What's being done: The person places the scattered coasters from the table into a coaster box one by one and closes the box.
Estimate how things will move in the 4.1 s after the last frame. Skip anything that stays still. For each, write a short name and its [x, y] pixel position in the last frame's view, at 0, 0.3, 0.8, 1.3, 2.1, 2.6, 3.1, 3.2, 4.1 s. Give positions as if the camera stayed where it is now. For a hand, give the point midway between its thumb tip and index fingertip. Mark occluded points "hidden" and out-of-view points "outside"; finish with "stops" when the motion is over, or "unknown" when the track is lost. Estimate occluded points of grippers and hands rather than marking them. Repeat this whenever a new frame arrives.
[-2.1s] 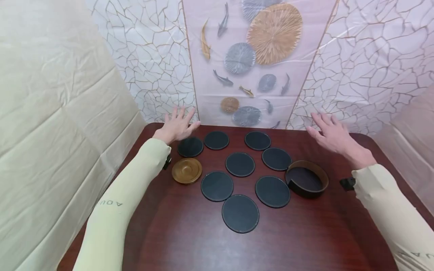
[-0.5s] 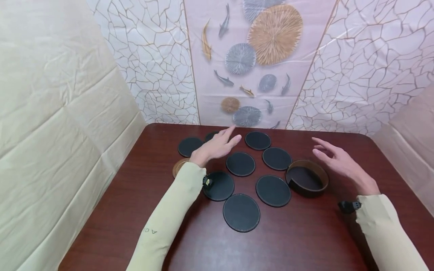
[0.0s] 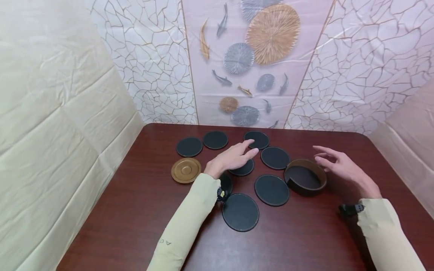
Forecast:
round black coaster: [272, 190] [272, 190] [272, 190] [272, 190] [272, 190] [274, 193] [276, 192] [276, 192] [274, 181]
left hand: [260, 145] [270, 154] [278, 164] [280, 173] [273, 182] [270, 181] [271, 175] [272, 175] [272, 165]
right hand: [318, 153] [319, 158] [321, 165] stops

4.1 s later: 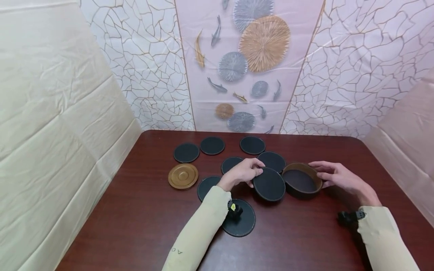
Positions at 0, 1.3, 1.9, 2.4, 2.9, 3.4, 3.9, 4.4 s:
round black coaster: [269, 184] [287, 167] [294, 170] [296, 175] [301, 179] [301, 182] stops
left hand: [267, 169] [281, 156] [285, 161] [289, 165] [291, 172] [293, 170] [286, 169] [273, 173]

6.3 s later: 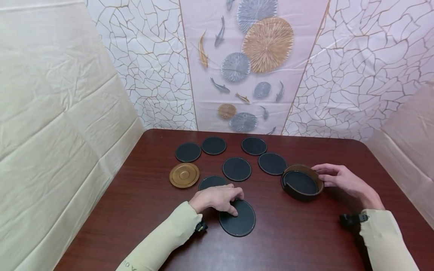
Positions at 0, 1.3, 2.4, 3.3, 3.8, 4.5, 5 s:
round black coaster: [237, 218] [240, 218] [250, 196] [273, 177] [286, 176] [298, 172] [297, 173]
left hand: [243, 206] [244, 202] [252, 179] [269, 163] [279, 162] [290, 161] [288, 162]

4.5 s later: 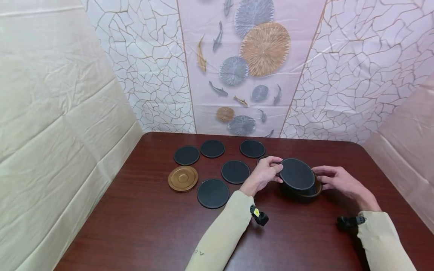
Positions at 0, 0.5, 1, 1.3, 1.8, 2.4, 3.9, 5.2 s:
round black coaster: [296, 174] [295, 175] [297, 175] [298, 180] [300, 182] stops
left hand: [288, 164] [286, 164] [287, 167] [290, 172] [291, 175] [282, 175] [245, 179] [220, 183]

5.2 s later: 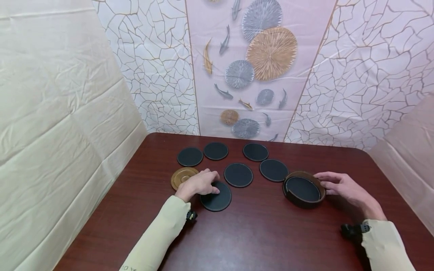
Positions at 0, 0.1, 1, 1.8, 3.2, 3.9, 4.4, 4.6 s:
round black coaster: [216, 196] [216, 196] [218, 201] [221, 201] [228, 194] [242, 184] [253, 178] [257, 177]
left hand: [223, 185] [222, 186] [219, 187] [224, 187] [228, 177] [239, 168] [248, 164] [251, 163]

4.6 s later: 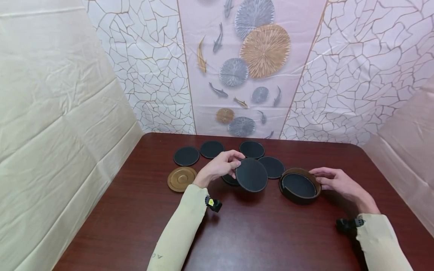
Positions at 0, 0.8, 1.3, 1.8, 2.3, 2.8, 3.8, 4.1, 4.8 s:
round black coaster: [252, 175] [264, 169] [275, 170] [283, 171] [289, 172] [295, 178] [301, 182] [300, 184] [299, 185]
left hand: [247, 161] [256, 158] [266, 159] [274, 162] [277, 164] [283, 168] [289, 176] [289, 177] [278, 168]

